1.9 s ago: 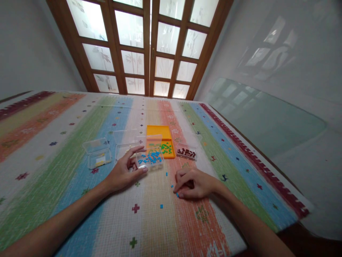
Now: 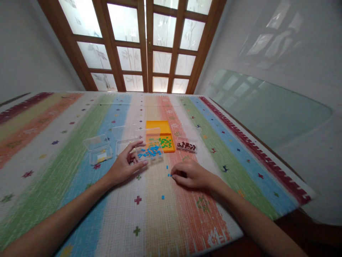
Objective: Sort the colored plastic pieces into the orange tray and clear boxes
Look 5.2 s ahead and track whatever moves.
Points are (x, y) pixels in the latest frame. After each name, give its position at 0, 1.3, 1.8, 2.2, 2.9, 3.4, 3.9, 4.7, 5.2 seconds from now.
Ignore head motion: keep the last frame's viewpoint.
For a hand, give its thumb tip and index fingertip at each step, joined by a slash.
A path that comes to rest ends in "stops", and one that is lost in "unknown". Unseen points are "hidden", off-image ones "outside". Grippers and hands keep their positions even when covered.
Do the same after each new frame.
small blue plastic piece: (167, 167) (167, 167) (167, 167) (167, 167) (167, 167) (168, 168) (168, 167) (173, 172) (171, 169)
right hand: (175, 177)/(172, 179) (172, 176)/(169, 178) (171, 176)/(168, 177) (171, 175)/(169, 176) (171, 175)/(172, 179) (172, 170)/(168, 170) (171, 173)/(165, 169) (177, 174)/(174, 175) (174, 170)/(173, 171)

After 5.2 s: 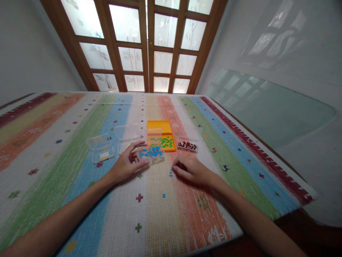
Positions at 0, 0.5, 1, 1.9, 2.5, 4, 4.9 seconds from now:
right hand: (175, 169)/(174, 170) (174, 170)/(174, 171) (173, 169)/(172, 171) (166, 197)/(164, 197) (165, 197)/(164, 197) (172, 179)/(171, 172) (172, 176)/(172, 174)

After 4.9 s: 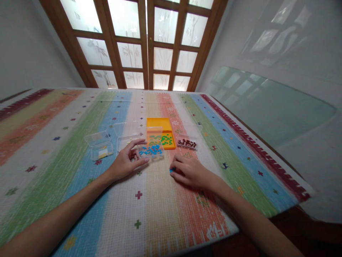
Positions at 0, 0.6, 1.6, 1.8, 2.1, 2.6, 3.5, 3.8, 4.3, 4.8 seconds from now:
clear box of blue pieces: (150, 151) (150, 151) (150, 151) (150, 151) (150, 150) (150, 151) (142, 154) (144, 154) (151, 153) (151, 153)
right hand: (172, 173)/(171, 172) (175, 174)/(172, 173) (172, 175)/(171, 175) (173, 175)/(172, 176) (173, 174)/(173, 175) (173, 175)/(171, 176) (144, 151)/(142, 149) (147, 150)/(144, 149) (174, 175)/(174, 172) (169, 175)/(168, 176)

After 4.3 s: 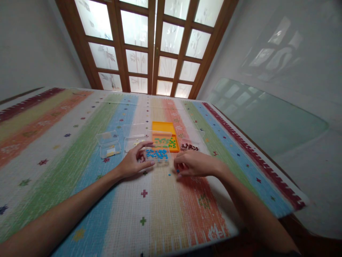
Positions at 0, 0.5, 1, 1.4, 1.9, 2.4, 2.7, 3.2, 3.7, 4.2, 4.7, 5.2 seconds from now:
clear box of blue pieces: (157, 154) (157, 155) (157, 155) (156, 155) (151, 155) (153, 154) (153, 155) (152, 155) (155, 155) (158, 152) (163, 160) (162, 162)
left hand: (154, 163)/(154, 145) (154, 163)/(154, 145) (154, 163)/(154, 145) (155, 163)/(154, 145) (155, 164)/(154, 146) (155, 164)/(154, 146) (156, 164)/(154, 146) (156, 164)/(154, 146) (155, 164)/(154, 145) (155, 164)/(152, 145) (156, 172)/(152, 154) (157, 174)/(147, 144)
right hand: (178, 176)/(177, 173) (172, 177)/(172, 177) (170, 173)/(170, 174) (168, 176)/(168, 176) (151, 152)/(150, 153) (154, 151)/(153, 153) (154, 153)/(151, 154) (151, 155)/(148, 157) (156, 149)/(153, 151) (172, 152)/(175, 134) (168, 174)/(173, 139) (167, 179)/(172, 145)

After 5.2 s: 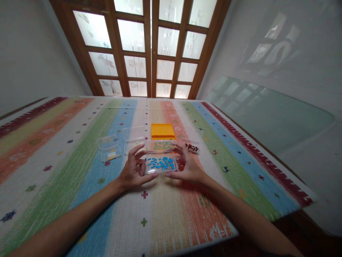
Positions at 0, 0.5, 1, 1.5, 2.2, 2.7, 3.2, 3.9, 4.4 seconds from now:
clear box of blue pieces: (161, 163) (163, 166) (164, 167) (166, 168) (168, 170) (168, 169) (186, 163) (214, 152) (213, 152)
left hand: (157, 175)/(146, 145) (156, 177)/(152, 157) (159, 179)/(159, 158) (156, 174)/(163, 164) (156, 175)/(165, 166) (156, 175)/(166, 165) (155, 167)/(158, 151) (158, 172)/(151, 181) (159, 173)/(151, 181)
right hand: (167, 179)/(170, 146) (165, 177)/(168, 157) (164, 179)/(158, 163) (166, 172)/(159, 160) (167, 173)/(160, 162) (164, 183)/(158, 162) (189, 171)/(188, 156) (212, 158)/(213, 144) (200, 140)/(202, 135)

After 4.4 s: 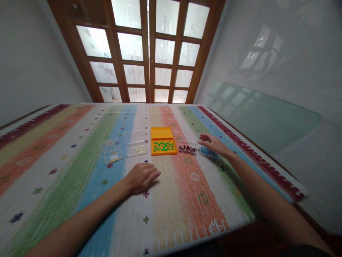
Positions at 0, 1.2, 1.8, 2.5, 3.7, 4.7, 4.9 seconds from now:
clear box of dark brown pieces: (188, 148) (167, 165) (165, 167) (163, 161) (165, 165) (163, 159) (163, 159)
left hand: (159, 173)/(152, 181) (159, 175)/(156, 151) (160, 181)/(157, 153) (159, 174)/(155, 156) (161, 176)/(158, 162) (158, 170)/(156, 155) (157, 169)/(159, 152)
right hand: (197, 141)/(198, 137) (175, 150)/(173, 153) (174, 155)/(167, 156) (173, 162)/(166, 155) (164, 171)/(165, 159) (166, 170)/(168, 151) (166, 169)/(166, 152)

